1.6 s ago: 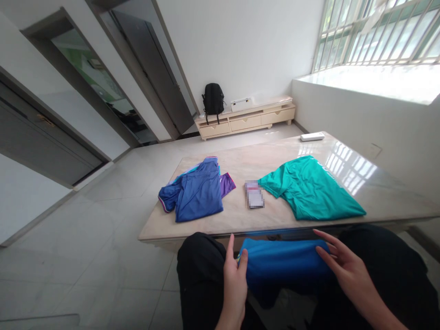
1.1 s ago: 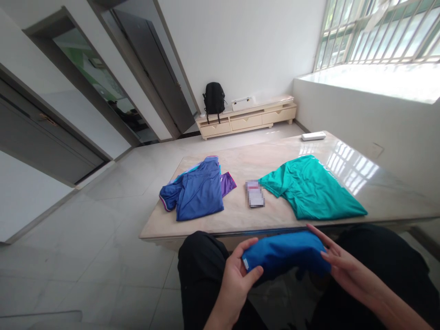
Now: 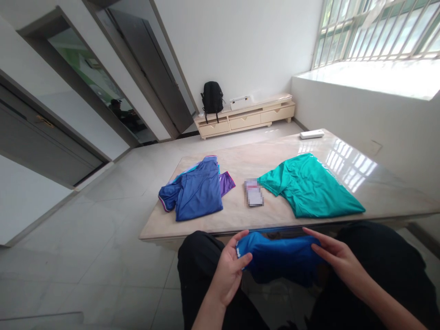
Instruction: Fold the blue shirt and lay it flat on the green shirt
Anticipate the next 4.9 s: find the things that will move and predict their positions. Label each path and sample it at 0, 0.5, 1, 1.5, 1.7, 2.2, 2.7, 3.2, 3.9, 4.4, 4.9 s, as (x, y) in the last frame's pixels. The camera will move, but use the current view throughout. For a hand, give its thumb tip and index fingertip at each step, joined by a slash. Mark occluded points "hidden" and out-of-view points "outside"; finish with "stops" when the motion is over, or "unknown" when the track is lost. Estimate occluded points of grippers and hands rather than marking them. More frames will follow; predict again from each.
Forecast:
bright blue T-shirt with printed lettering: (280, 257) (278, 260) (272, 263) (274, 239) (276, 232) (287, 268) (296, 293) (283, 256) (287, 156) (323, 167) (311, 172)
left hand: (252, 252)/(248, 231) (250, 247)/(251, 237) (247, 247)/(250, 239) (239, 226)/(240, 219) (238, 214)/(238, 211) (235, 271)/(241, 269) (242, 283)/(249, 280) (226, 265)/(234, 261) (308, 139)/(304, 145) (313, 190)/(314, 188) (301, 199)/(300, 196)
right hand: (312, 243)/(303, 227) (307, 245)/(296, 237) (298, 248)/(289, 240) (307, 222)/(302, 215) (310, 207)/(306, 204) (343, 261)/(334, 256) (355, 291)/(345, 285) (333, 274)/(328, 281) (283, 181)/(285, 186) unknown

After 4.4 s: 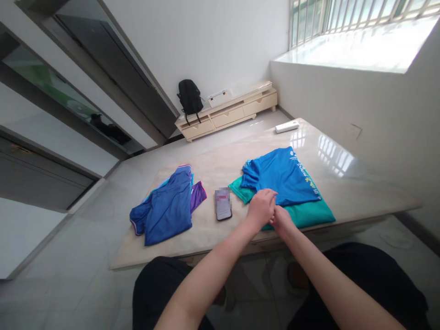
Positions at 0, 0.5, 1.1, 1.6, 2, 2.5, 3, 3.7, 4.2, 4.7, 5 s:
bright blue T-shirt with printed lettering: (283, 176) (277, 178) (277, 187) (277, 193) stops
left hand: (279, 200)/(281, 196) (270, 209)/(270, 204) (270, 215)/(270, 215) (275, 230)/(276, 228) (257, 204)/(260, 194) (252, 205)/(251, 203) (268, 190)/(262, 181) (266, 193)/(256, 182) stops

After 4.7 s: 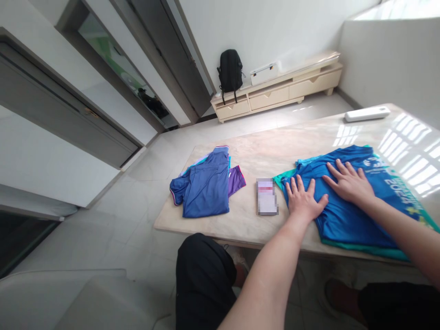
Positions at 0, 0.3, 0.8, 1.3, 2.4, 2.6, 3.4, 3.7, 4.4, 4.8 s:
navy shirt with striped trim: (206, 186) (206, 186) (206, 186) (206, 186) (206, 186) (206, 184) (208, 183) (210, 286) (282, 298) (281, 287)
left hand: (329, 195)/(313, 178) (329, 194)/(313, 178) (329, 195)/(314, 178) (328, 194)/(313, 178) (208, 209)/(204, 200) (207, 215)/(205, 205) (195, 204)/(193, 205) (195, 238)/(203, 235) (220, 216)/(225, 213) (265, 266)/(268, 247)
right hand: (324, 176)/(326, 160) (339, 173)/(346, 160) (366, 169)/(370, 153) (347, 181)/(347, 191) (346, 185)/(347, 191) (344, 183)/(345, 190) (339, 184)/(334, 191) (281, 256)/(261, 264) (278, 278)/(271, 270) (278, 280)/(270, 262)

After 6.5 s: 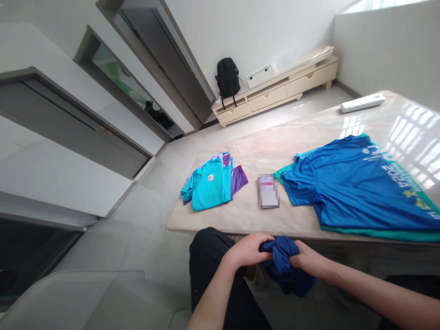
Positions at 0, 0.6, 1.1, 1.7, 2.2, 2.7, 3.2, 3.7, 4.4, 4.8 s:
left hand: (274, 258)/(280, 240) (276, 265)/(283, 241) (276, 259)/(286, 236) (282, 270)/(284, 228) (282, 270)/(286, 227) (279, 237)/(281, 223) (275, 230)/(278, 224) (281, 244)/(277, 233) (281, 243)/(274, 221) (283, 254)/(273, 214)
right hand: (295, 264)/(288, 262) (296, 266)/(289, 265) (282, 259)/(284, 258) (282, 234)/(280, 244) (283, 231)/(279, 242) (284, 229)/(278, 235) (284, 231)/(280, 239) (284, 233)/(283, 246) (283, 229)/(279, 239) (283, 227)/(280, 239)

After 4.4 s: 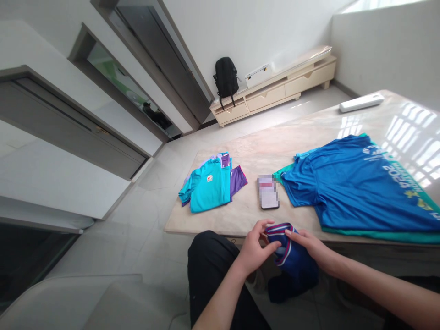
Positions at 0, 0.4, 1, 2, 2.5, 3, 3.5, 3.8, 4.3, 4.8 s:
left hand: (282, 246)/(274, 223) (284, 257)/(273, 216) (290, 258)/(286, 251) (282, 250)/(286, 249) (282, 251)/(289, 248) (279, 244)/(288, 244) (278, 244)/(278, 242) (279, 244)/(273, 221) (281, 241)/(284, 238) (285, 252)/(283, 245)
right hand: (283, 232)/(279, 242) (284, 230)/(281, 241) (289, 222)/(283, 230) (284, 240)/(282, 243) (299, 253)/(283, 248) (296, 244)/(282, 240) (288, 246)/(285, 247) (287, 242)/(279, 239) (288, 243)/(282, 238) (290, 238)/(294, 245)

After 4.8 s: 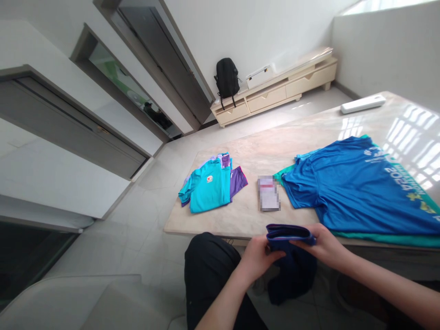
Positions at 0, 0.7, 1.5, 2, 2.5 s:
navy shirt with striped trim: (293, 262) (298, 254) (300, 252) (308, 251) (307, 240)
left hand: (286, 255)/(283, 248) (274, 243)/(279, 238) (273, 255)/(282, 249) (289, 268)/(292, 262) unknown
right hand: (291, 241)/(295, 247) (299, 231)/(298, 233) (306, 230)/(307, 234) (308, 230)/(312, 235) (313, 217)/(317, 217)

